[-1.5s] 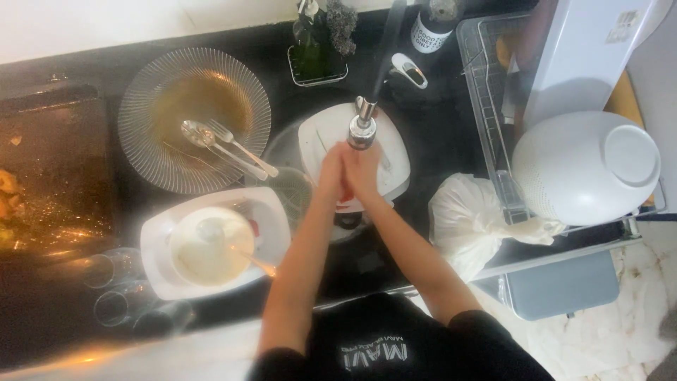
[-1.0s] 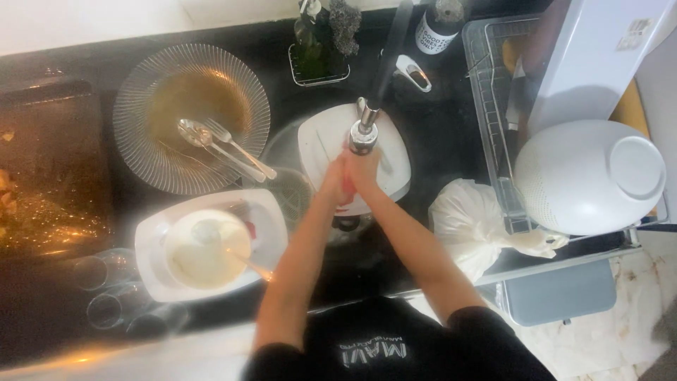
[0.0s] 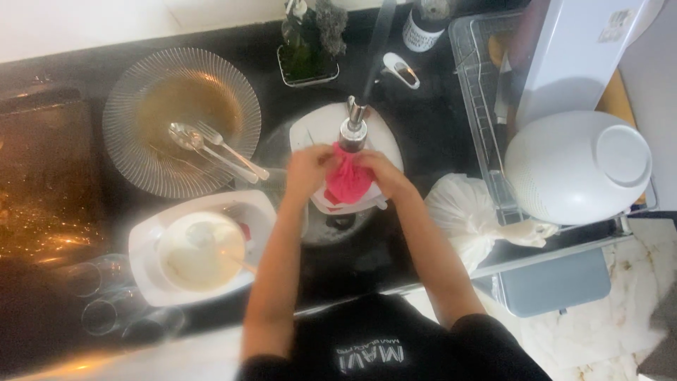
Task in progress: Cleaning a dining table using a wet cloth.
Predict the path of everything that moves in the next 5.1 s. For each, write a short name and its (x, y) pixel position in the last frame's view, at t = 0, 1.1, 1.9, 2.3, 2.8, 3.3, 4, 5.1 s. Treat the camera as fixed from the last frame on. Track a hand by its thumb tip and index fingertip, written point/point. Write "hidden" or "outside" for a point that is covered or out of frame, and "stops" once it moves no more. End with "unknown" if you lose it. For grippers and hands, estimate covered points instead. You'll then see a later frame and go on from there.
pink cloth: (348, 178) (347, 165) (327, 172) (329, 174) (335, 177) (324, 181) (335, 183) (303, 179)
left hand: (339, 159)/(333, 151) (339, 158)/(338, 156) (308, 148)/(321, 146) (316, 162)/(315, 162) (315, 157)/(330, 160) (323, 163)/(334, 163) (324, 165)/(336, 166) (254, 164)/(249, 159)
right hand: (355, 159)/(347, 153) (358, 133)/(346, 132) (335, 156)/(328, 143) (343, 156)/(336, 140) (324, 163)/(327, 156) (321, 155)/(321, 157) (335, 150)/(334, 155) (347, 172)/(351, 153)

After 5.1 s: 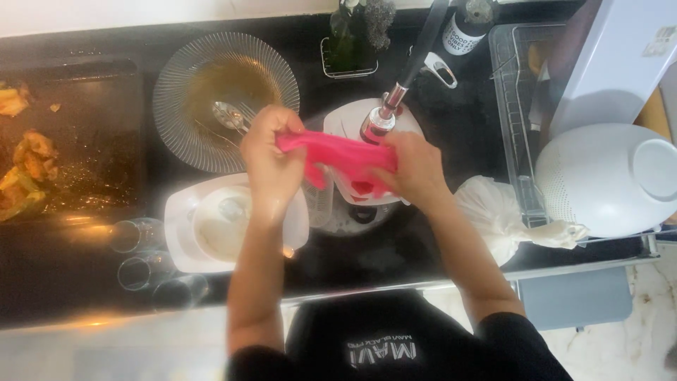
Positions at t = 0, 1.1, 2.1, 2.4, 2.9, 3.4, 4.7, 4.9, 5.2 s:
pink cloth: (341, 157) (368, 154) (352, 194) (372, 178) (355, 189) hidden (353, 223) (340, 198) (342, 199)
left hand: (297, 137)/(296, 129) (354, 158)/(354, 133) (344, 175)/(363, 177) (368, 188)/(368, 169) (350, 173)/(362, 176) (375, 184)/(372, 186) (362, 208)/(363, 208) (343, 186)/(348, 181) (331, 189)/(324, 177)
right hand: (380, 156)/(387, 138) (415, 123)/(419, 101) (359, 187)/(363, 177) (392, 161)/(383, 154) (353, 218)/(351, 218) (367, 158)/(359, 166) (335, 291)/(346, 272) (337, 250)/(346, 238) (387, 170)/(369, 184)

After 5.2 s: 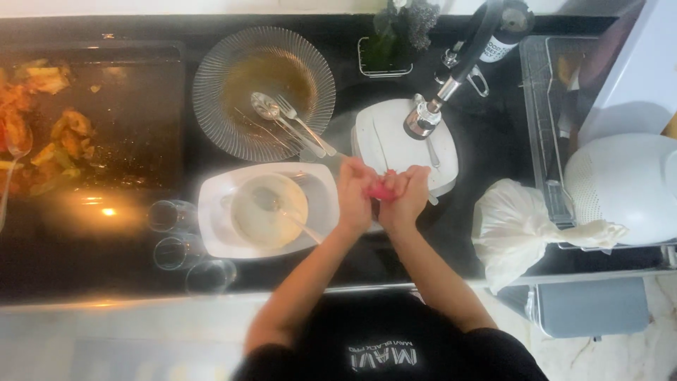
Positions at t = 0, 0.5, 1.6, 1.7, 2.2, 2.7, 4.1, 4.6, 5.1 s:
pink cloth: (381, 192) (384, 205) (368, 195) (366, 196) (384, 194) (371, 179) outside outside outside
left hand: (372, 181)/(366, 169) (410, 252)/(401, 246) (355, 176)/(342, 185) (350, 175)/(340, 187) (351, 179)/(357, 180) (349, 196)/(343, 188) outside outside outside
right hand: (426, 166)/(408, 178) (348, 177)/(361, 188) (388, 195)/(382, 185) (390, 190)/(385, 180) (380, 182)/(376, 162) (387, 167)/(362, 163) outside outside outside

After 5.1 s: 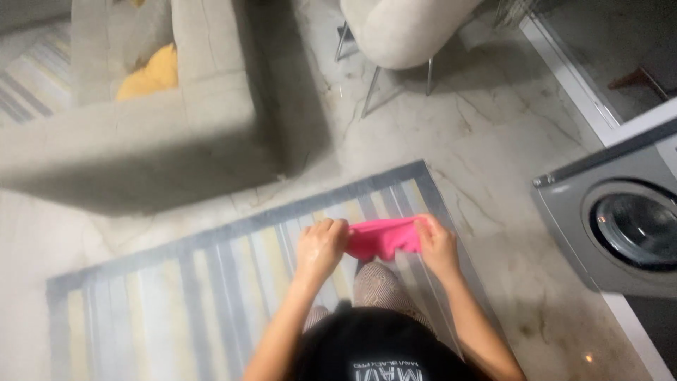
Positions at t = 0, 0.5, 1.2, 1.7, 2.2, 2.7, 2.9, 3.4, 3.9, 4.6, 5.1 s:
pink cloth: (383, 237) (355, 61) outside outside outside stops
left hand: (347, 236)/(344, 228) (355, 70)/(343, 54) outside outside outside outside outside outside outside outside outside
right hand: (414, 223)/(410, 217) (373, 35)/(358, 40) outside outside outside outside outside outside outside outside outside

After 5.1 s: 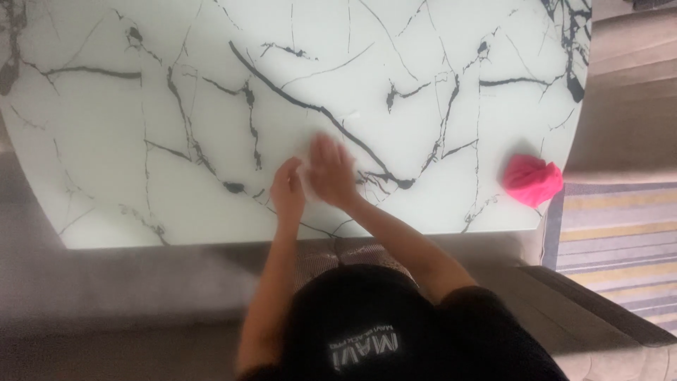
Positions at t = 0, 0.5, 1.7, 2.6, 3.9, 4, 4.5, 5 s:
white paper tissue: (315, 175) (316, 146) (431, 130) (438, 79) (308, 185) (320, 125) (213, 141) (122, 111)
left hand: (295, 175)/(298, 163) (295, 173)/(295, 164) (330, 153)/(333, 146) (384, 125)/(385, 117) (237, 234)/(236, 227) (220, 236)/(220, 231) (184, 244)/(179, 238) (144, 225)/(138, 219)
right hand: (325, 155)/(336, 131) (320, 146)/(317, 121) (405, 144)/(413, 121) (418, 94)/(424, 72) (316, 176)/(310, 152) (315, 139)/(316, 108) (241, 155)/(225, 138) (157, 153)/(148, 147)

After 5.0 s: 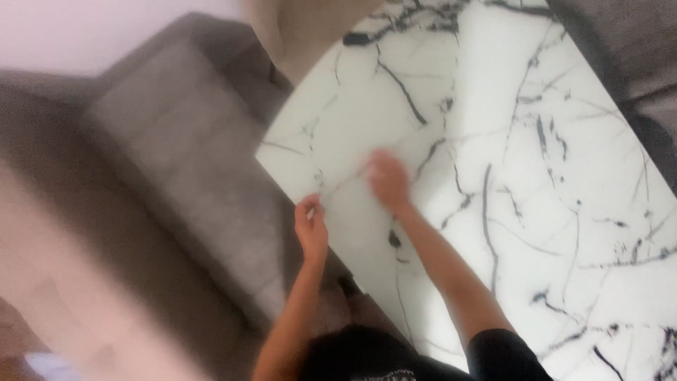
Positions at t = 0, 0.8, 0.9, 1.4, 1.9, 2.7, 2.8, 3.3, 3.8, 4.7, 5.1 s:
white paper tissue: (420, 164) (379, 66) (374, 54) (474, 53) (569, 52) (594, 92) (605, 112) (626, 130) (615, 150) (537, 132) (457, 80)
left hand: (317, 207)/(316, 198) (363, 103)/(359, 87) (377, 91)/(374, 72) (424, 53)/(426, 31) (453, 43)/(457, 22) (473, 62)/(484, 47) (483, 69)/(494, 54) (507, 93)/(520, 81) (502, 102)/(513, 92) (481, 96)/(490, 84) (450, 89)/(457, 78)
right hand: (369, 172)/(368, 163) (382, 63)/(398, 35) (377, 68)/(384, 38) (436, 15)/outside (556, 28)/(585, 20) (576, 73)/(607, 68) (586, 88)/(616, 86) (606, 106)/(637, 104) (593, 128)/(618, 125) (522, 113)/(530, 102) (498, 83)/(508, 72)

